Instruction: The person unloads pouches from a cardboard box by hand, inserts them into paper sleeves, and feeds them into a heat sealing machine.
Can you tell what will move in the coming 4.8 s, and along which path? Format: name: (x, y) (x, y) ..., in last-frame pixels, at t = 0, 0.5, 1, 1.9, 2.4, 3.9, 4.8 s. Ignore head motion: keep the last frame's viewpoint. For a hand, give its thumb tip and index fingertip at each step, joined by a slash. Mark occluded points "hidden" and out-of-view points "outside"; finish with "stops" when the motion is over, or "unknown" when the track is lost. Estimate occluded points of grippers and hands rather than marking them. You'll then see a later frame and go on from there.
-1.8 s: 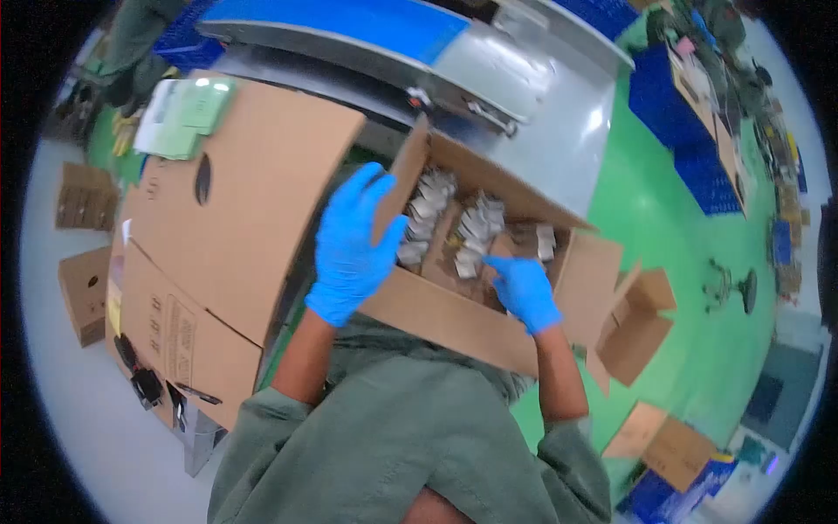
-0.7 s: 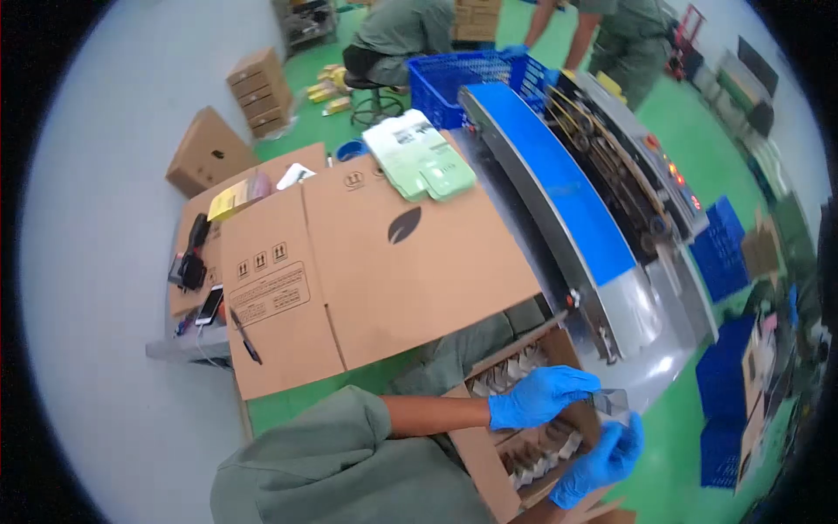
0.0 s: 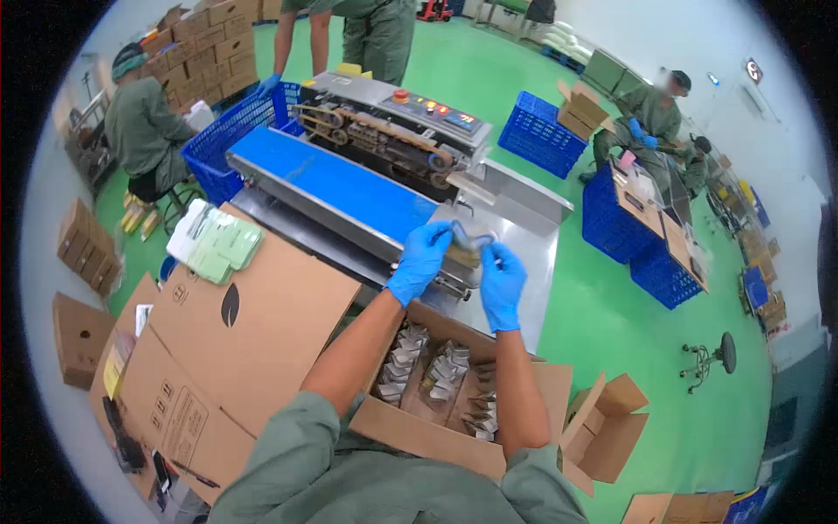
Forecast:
yellow-green foil pouch: (467, 248) (472, 230) (458, 202) (406, 180) hidden (306, 122) hidden
yellow-green foil pouch: (440, 390) (440, 390) (440, 390) (440, 390) (438, 386) (465, 203) (436, 168)
left hand: (451, 236)/(455, 226) (461, 216)/(464, 215) (447, 185)/(444, 189) (389, 153)/(384, 156) (398, 167)/(397, 167) (456, 193)/(455, 196) (423, 167)/(421, 170)
right hand: (484, 249)/(487, 245) (487, 226)/(485, 226) (475, 197)/(471, 202) (444, 183)/(445, 191) (452, 393)/(454, 390) (483, 204)/(480, 206) (450, 176)/(450, 186)

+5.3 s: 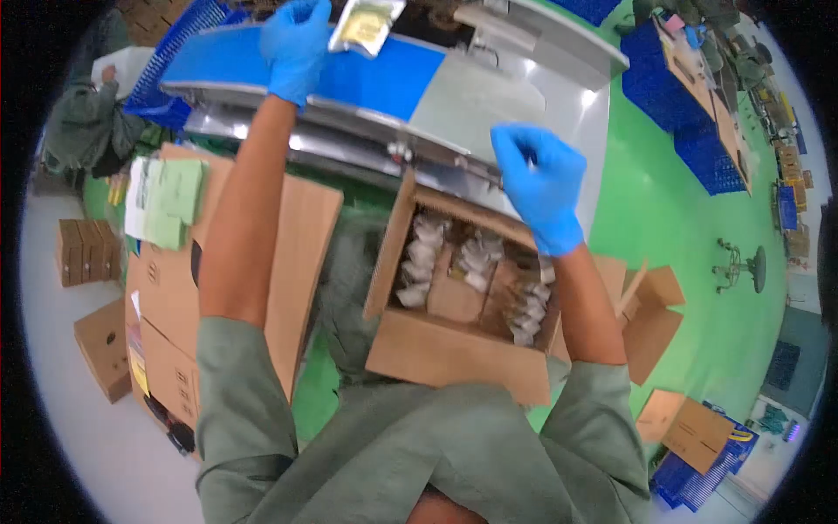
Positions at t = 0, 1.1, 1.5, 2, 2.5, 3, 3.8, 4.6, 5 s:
yellow-green foil pouch: (471, 278) (554, 172) (501, 70) (504, 49) (476, 29) (418, 9) hidden hidden hidden
yellow-green foil pouch: hidden (468, 269) (468, 269) (468, 269) (468, 269) (468, 269) (468, 269) (519, 95) (497, 102)
left hand: (329, 3)/(318, 5) (541, 186)/(537, 151) (467, 59)/(466, 50) (470, 32)/(472, 34) (448, 23)/(444, 29) (400, 9)/(398, 16) (395, 41)/(384, 31) (492, 100)/(499, 71) (475, 97)/(474, 87)
right hand: (504, 131)/(504, 138) (559, 152)/(561, 153) (517, 94)/(533, 70) (512, 54)/(510, 55) (498, 38)/(490, 49) (446, 19)/(445, 33) (495, 276)/(488, 270) (602, 138)/(605, 118) (529, 116)/(539, 90)

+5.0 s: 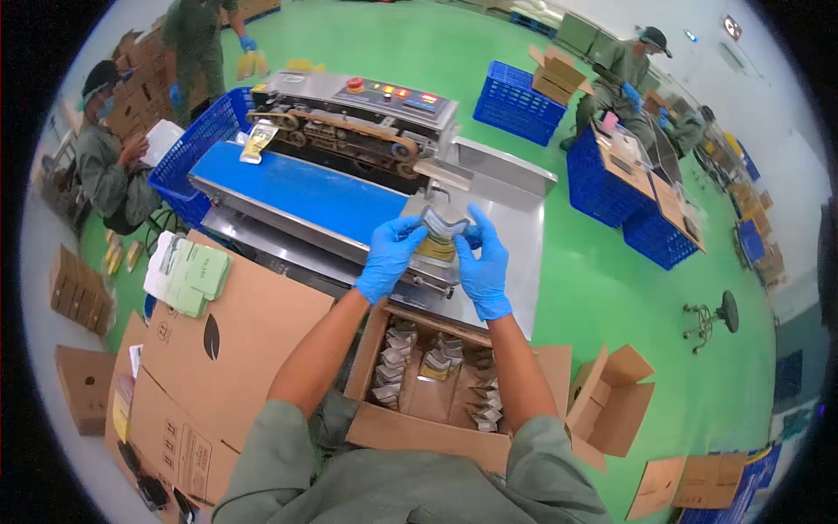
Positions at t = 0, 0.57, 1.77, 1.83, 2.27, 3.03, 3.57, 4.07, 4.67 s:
yellow-green foil pouch: (441, 232) (434, 199) (367, 170) (362, 172) (239, 135) (239, 135) (239, 135) (239, 135) hidden
yellow-green foil pouch: (435, 367) (435, 367) (435, 367) (435, 367) (435, 367) (455, 334) (434, 235) (439, 214) (418, 188)
left hand: (425, 229)/(425, 223) (424, 181)/(424, 183) (358, 169)/(347, 164) (366, 176)/(356, 171) (411, 214)/(405, 211) (448, 288)/(452, 281) (418, 231)/(420, 221) (423, 193)/(425, 194) (407, 170)/(406, 174)
right hand: (458, 239)/(463, 221) (452, 196)/(450, 200) (428, 193)/(428, 193) (440, 222)/(440, 220) (454, 368)/(449, 358) (480, 343)/(473, 334) (451, 243)/(460, 215) (459, 211)/(457, 211) (438, 180)/(436, 188)

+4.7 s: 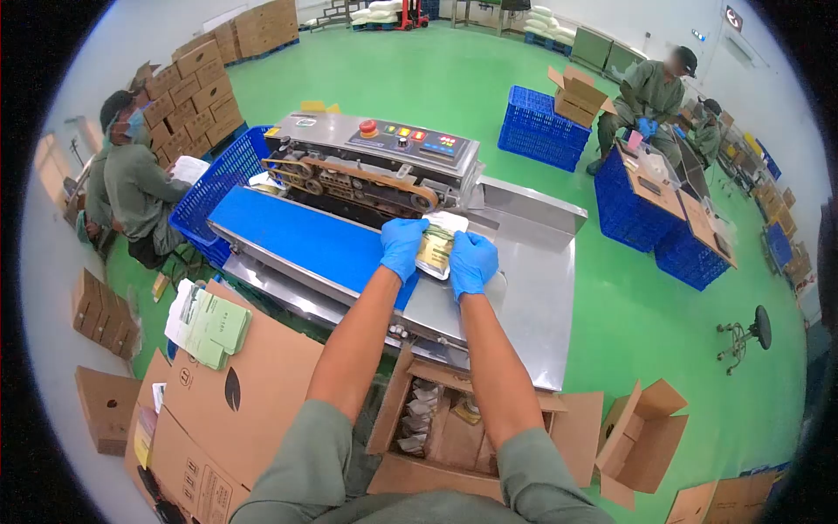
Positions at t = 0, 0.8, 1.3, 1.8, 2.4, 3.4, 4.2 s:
yellow-green foil pouch: (440, 244) (376, 239) (336, 246) (336, 246) (336, 246) hidden hidden
yellow-green foil pouch: (467, 410) (467, 410) (467, 410) (467, 390) (456, 298) (442, 246) (380, 228)
left hand: (428, 221)/(427, 225) (390, 244)/(381, 233) (438, 296)/(431, 289) (457, 351)/(468, 340) (436, 288)/(440, 276) (430, 223)/(430, 227) (377, 234)/(367, 225)
right hand: (461, 232)/(460, 240) (466, 328)/(467, 325) (490, 411)/(491, 406) (502, 391)/(501, 384) (472, 304)/(474, 291) (464, 235)/(462, 243) (450, 264)/(450, 261)

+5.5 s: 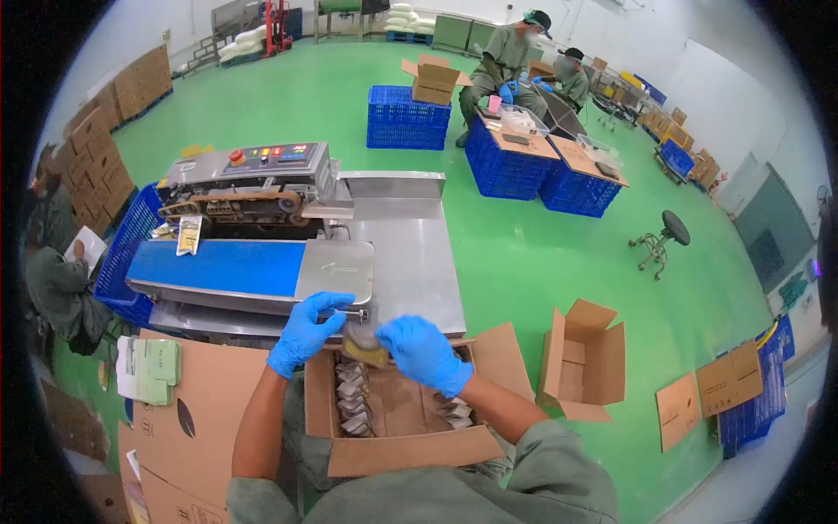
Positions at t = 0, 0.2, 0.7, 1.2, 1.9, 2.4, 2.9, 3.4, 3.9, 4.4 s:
yellow-green foil pouch: (364, 343) (338, 276) (322, 271) (317, 241) (302, 233) (261, 230) (231, 241) stops
yellow-green foil pouch: hidden (391, 360) (391, 360) (391, 360) (391, 360) (391, 360) (391, 360) (378, 332) (356, 282) (330, 259)
left hand: (345, 315)/(348, 305) (333, 284)/(338, 273) (311, 270)/(313, 264) (302, 228)/(307, 227) (291, 219)/(294, 227) (258, 230)/(246, 225) (337, 262)/(330, 250) (334, 262)/(327, 250) (328, 273)/(335, 263) (315, 260)/(316, 250)
right hand: (389, 343)/(386, 339) (365, 274)/(357, 255) (337, 269)/(338, 260) (335, 230)/(334, 233) (318, 220)/(321, 227) (302, 222)/(306, 227) (396, 385)/(399, 383) (400, 357)/(401, 350) (372, 284)/(373, 280) (346, 254)/(345, 246)

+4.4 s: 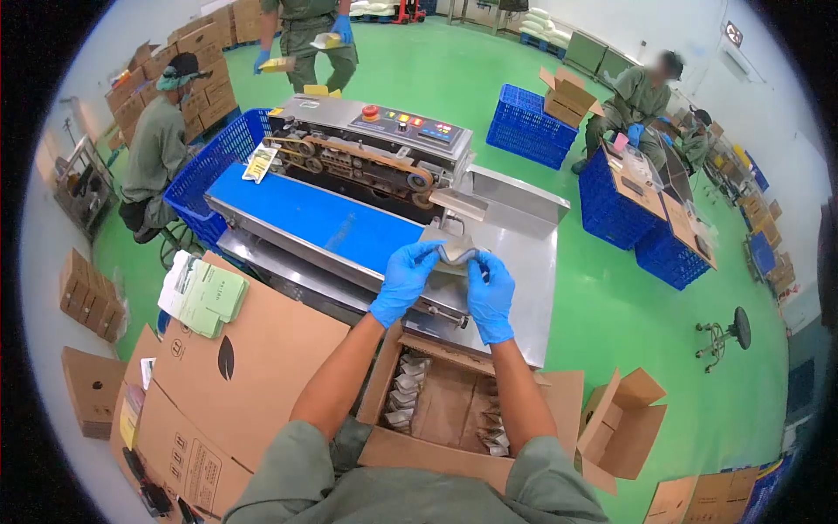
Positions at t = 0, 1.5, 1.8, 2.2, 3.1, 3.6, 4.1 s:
yellow-green foil pouch: (454, 259) (401, 208) (347, 211) stops
yellow-green foil pouch: hidden hidden hidden hidden (424, 356) (449, 240) (452, 235)
left hand: (437, 254)/(441, 244) (388, 189)/(384, 193) (423, 223)/(418, 209) (460, 251)/(453, 239) (455, 252)/(448, 245) (444, 233)/(446, 220) (444, 210)/(445, 213)
right hand: (473, 260)/(474, 252) (424, 205)/(426, 212) (429, 219)/(430, 219) (500, 368)/(499, 365) (455, 368)/(453, 364) (473, 241)/(476, 205) (472, 228)/(469, 232)

